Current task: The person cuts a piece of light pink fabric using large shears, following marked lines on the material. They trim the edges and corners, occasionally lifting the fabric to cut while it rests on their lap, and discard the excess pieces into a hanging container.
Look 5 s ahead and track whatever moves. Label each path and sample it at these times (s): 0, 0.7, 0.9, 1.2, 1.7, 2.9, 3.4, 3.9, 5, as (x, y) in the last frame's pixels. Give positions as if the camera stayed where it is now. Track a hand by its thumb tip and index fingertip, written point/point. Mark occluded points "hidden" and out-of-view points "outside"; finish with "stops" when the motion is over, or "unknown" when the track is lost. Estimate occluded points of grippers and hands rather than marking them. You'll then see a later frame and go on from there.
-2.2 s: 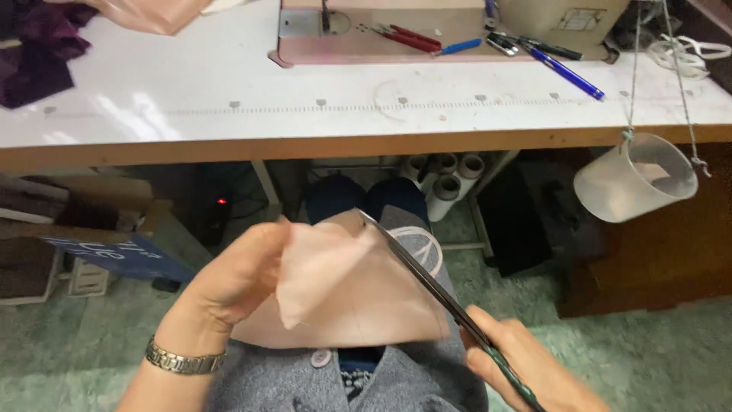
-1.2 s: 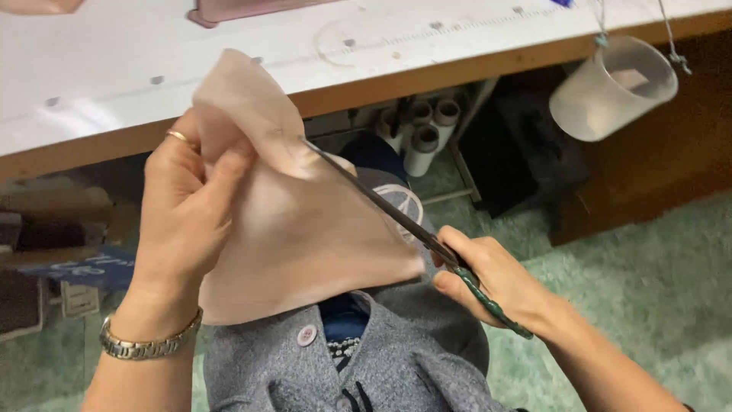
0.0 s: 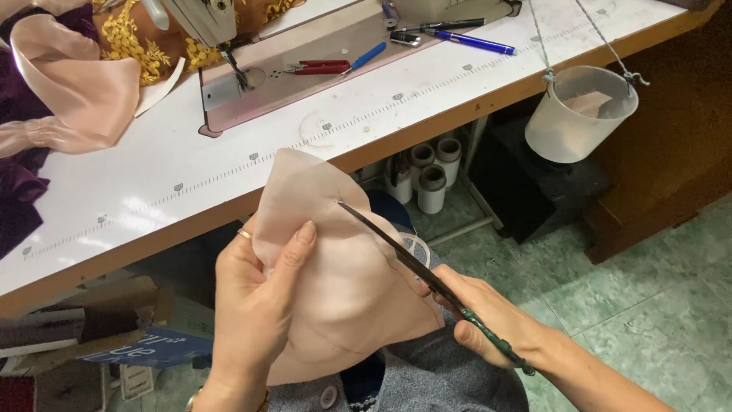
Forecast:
large green-handled shears: (448, 298) (434, 288) (433, 288) (435, 289) (432, 286) (434, 290) (432, 288) (432, 289) (417, 310)
light pink fabric piece with marked lines: (337, 269) (332, 277) (333, 275) (333, 278) (333, 276) (330, 278) (328, 281) (328, 282) (287, 320)
left hand: (309, 228)/(318, 210) (298, 232)/(307, 215) (299, 231)/(308, 217) (300, 234)/(310, 218) (301, 233)/(309, 215) (302, 238)/(313, 222) (299, 240)/(312, 225) (298, 242)/(312, 226) (299, 285)/(298, 293)
right hand: (458, 325)/(408, 300) (445, 325)/(402, 289) (442, 327)/(403, 290) (444, 326)/(414, 298) (438, 324)/(414, 297) (435, 321)/(423, 310) (434, 318)/(419, 310) (432, 319)/(416, 309) (430, 345)/(405, 325)

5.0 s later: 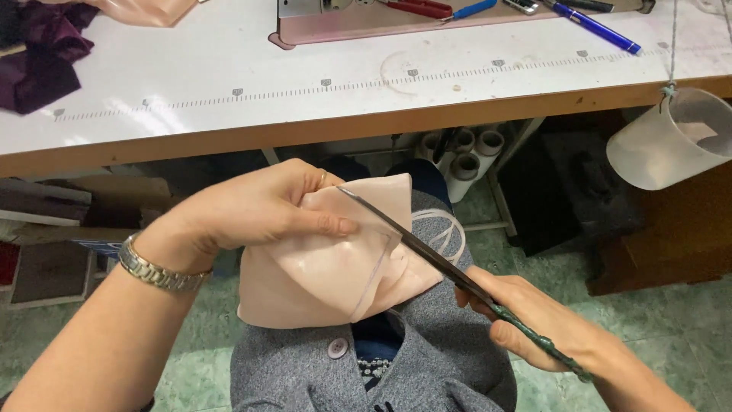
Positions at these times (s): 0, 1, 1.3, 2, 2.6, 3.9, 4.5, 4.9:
large green-handled shears: (471, 288) (474, 283) (473, 283) (478, 284) (490, 282) (498, 278) (497, 282) (482, 278)
light pink fabric piece with marked lines: (334, 261) (352, 258) (353, 259) (352, 260) (336, 241) (350, 249) (343, 251) (341, 259)
left hand: (357, 229)/(349, 237) (368, 218)/(376, 233) (369, 220)/(373, 234) (368, 220)/(376, 231) (315, 193)/(345, 191) (364, 216)/(305, 211) (360, 213)/(334, 228) (369, 213)/(308, 216)
right hand: (492, 327)/(444, 300) (490, 318)/(451, 304) (488, 316)/(454, 308) (489, 312)/(465, 312) (509, 319)/(479, 310) (514, 315)/(486, 304) (503, 313)/(509, 311) (489, 309)/(476, 300)

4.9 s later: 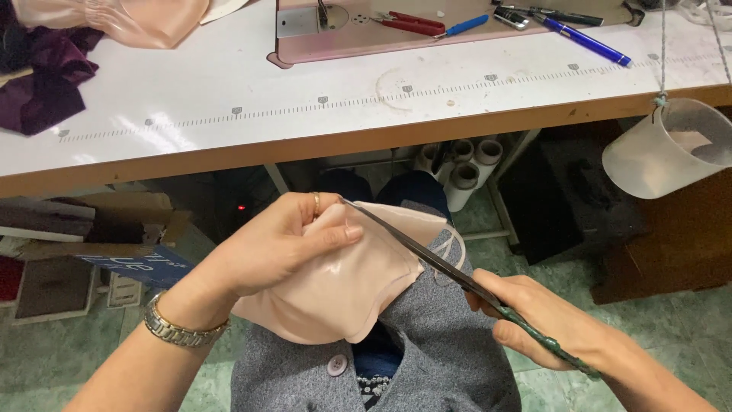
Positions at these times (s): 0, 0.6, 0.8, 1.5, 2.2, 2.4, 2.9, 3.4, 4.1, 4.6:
large green-handled shears: (480, 293) (474, 286) (485, 252) (405, 58) stops
light pink fabric piece with marked lines: (337, 277) (336, 282) (331, 295) (319, 292) (290, 321) (300, 319) (314, 310) stops
bunch of pink fabric trimmings: (445, 246) (445, 246) (445, 246) (445, 246) (395, 248) (404, 253) (417, 238) (453, 235) (424, 231) (447, 217)
left hand: (365, 230)/(305, 235) (360, 234)/(326, 248) (354, 249)/(311, 256) (288, 330)/(269, 343) (255, 366)/(251, 379) (260, 361)/(252, 380) (270, 351)/(267, 370) (267, 351)/(262, 370) (268, 350)/(264, 368) (266, 342)/(264, 361)
right hand: (487, 326)/(475, 315) (469, 310)/(485, 318) (476, 278)/(497, 277) (413, 78)/(405, 48) (392, 282)/(363, 255) (397, 271)/(396, 274) (433, 269)/(423, 244) (457, 241)/(458, 240) (445, 235)/(431, 231) (460, 217)/(452, 211)

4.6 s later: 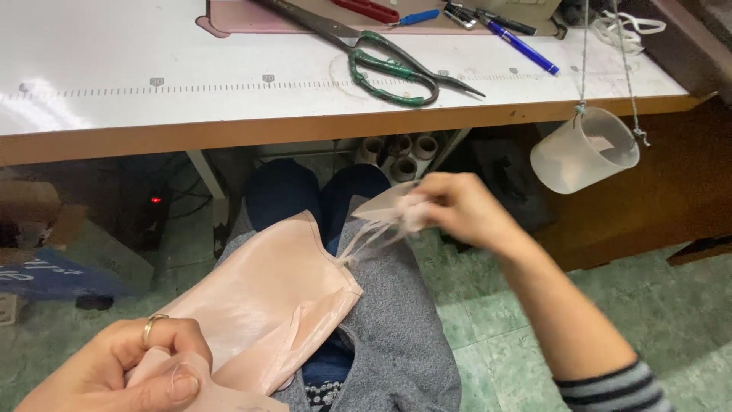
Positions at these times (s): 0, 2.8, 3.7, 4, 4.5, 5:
light pink fabric piece with marked lines: (261, 315) hidden hidden (324, 274) (307, 189) (258, 53)
bunch of pink fabric trimmings: (398, 213) (597, 143) (603, 150) stops
right hand: (413, 213)/(404, 206) (606, 150)/(580, 135) (658, 141)/(654, 138) (512, 163)/(491, 137) (350, 137)/(360, 168) outside

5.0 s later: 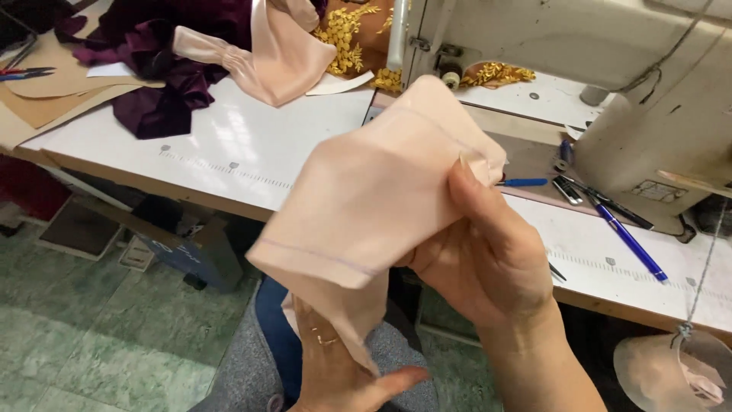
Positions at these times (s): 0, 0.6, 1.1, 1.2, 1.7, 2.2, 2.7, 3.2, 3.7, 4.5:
large green-handled shears: (551, 268) (551, 268) (551, 268) (551, 268) (551, 268) (551, 268) (440, 148) (466, 155) (501, 227) (489, 221)
light pink fabric piece with marked lines: (372, 206) (379, 262) (354, 4) (322, 37) (297, 138) (274, 148) (259, 107) (269, 106) stops
left hand: (418, 371)/(325, 282) (170, 256)/(226, 212) unknown
right hand: (460, 173)/(405, 130) outside/(664, 165) (524, 127)/(489, 98) (449, 168)/(430, 182) (413, 198)/(431, 223) (468, 188)/(464, 181) (468, 212)/(464, 170) (474, 202)/(478, 192) (535, 235)/(496, 273) (525, 218)/(492, 270)

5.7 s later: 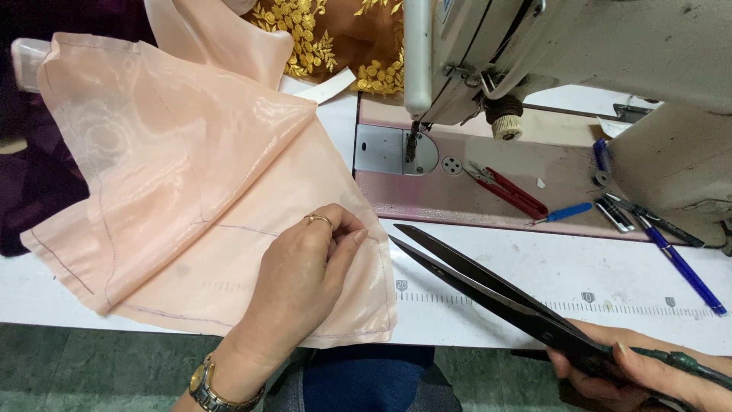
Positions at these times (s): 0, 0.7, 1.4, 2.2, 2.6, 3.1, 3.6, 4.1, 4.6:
right hand: (600, 339)/(552, 382) (604, 344)/(551, 385) (610, 348)/(557, 388) (610, 350)/(563, 387) (610, 346)/(562, 384) (616, 352)/(566, 387) (613, 355)/(565, 388) (607, 345)/(561, 382) (604, 349)/(551, 377)

